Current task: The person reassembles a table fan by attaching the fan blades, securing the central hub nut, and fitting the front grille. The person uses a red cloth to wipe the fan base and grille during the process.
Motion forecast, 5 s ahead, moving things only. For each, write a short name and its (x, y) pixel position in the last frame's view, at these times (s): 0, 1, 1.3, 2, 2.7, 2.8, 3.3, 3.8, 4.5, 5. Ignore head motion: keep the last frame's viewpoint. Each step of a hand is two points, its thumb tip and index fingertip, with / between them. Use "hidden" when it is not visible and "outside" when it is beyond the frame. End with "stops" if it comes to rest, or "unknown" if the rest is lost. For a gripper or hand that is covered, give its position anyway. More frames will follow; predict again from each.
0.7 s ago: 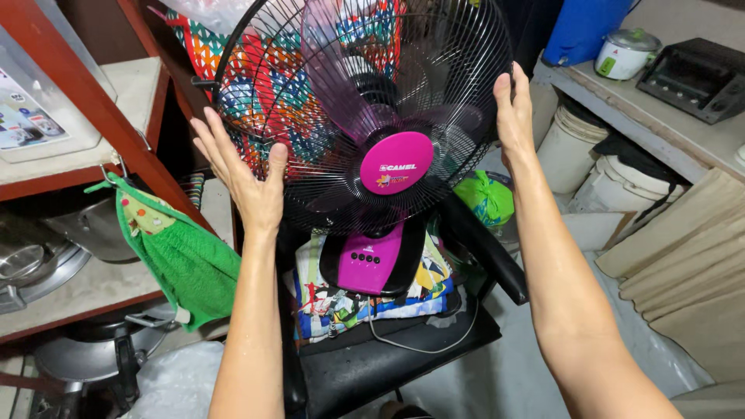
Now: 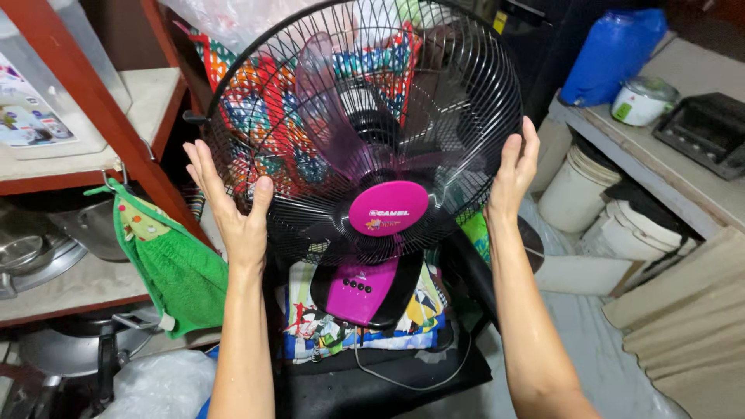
black wire front fan grille with pink badge: (370, 145) (390, 124) (381, 120) (391, 121) (386, 127) (387, 124) (390, 117) (393, 116) stops
left hand: (270, 178)/(197, 143) (320, 161)/(239, 118) (308, 161)/(222, 127) (328, 160)/(245, 129) (318, 168)/(232, 136) (316, 170)/(231, 139) (309, 175)/(232, 153) (317, 180)/(247, 164) (321, 167)/(249, 153) (323, 168)/(253, 154)
right hand: (515, 137)/(523, 119) (522, 100)/(512, 90) (510, 86)/(500, 77) (513, 83)/(497, 76) (517, 91)/(514, 80) (519, 90)/(517, 77) (514, 60)/(515, 45) (506, 54)/(508, 40) stops

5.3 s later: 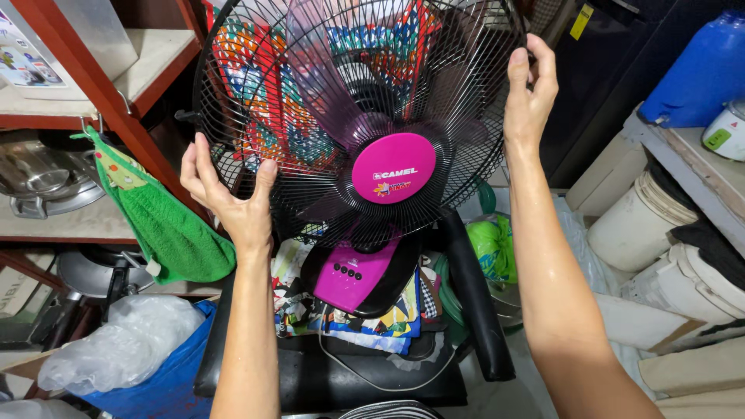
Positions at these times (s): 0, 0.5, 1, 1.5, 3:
black wire front fan grille with pink badge: (368, 114) (365, 115) (364, 119) (362, 122) (346, 121)
left hand: (275, 162)/(199, 137) (276, 167)/(199, 142) (275, 168)/(195, 144) (217, 160)/(191, 140) (200, 138)/(191, 118)
right hand: (517, 52)/(525, 38) (514, 52)/(525, 34) (512, 66)/(524, 41) (525, 85)/(534, 59) (476, 29)/(497, 9)

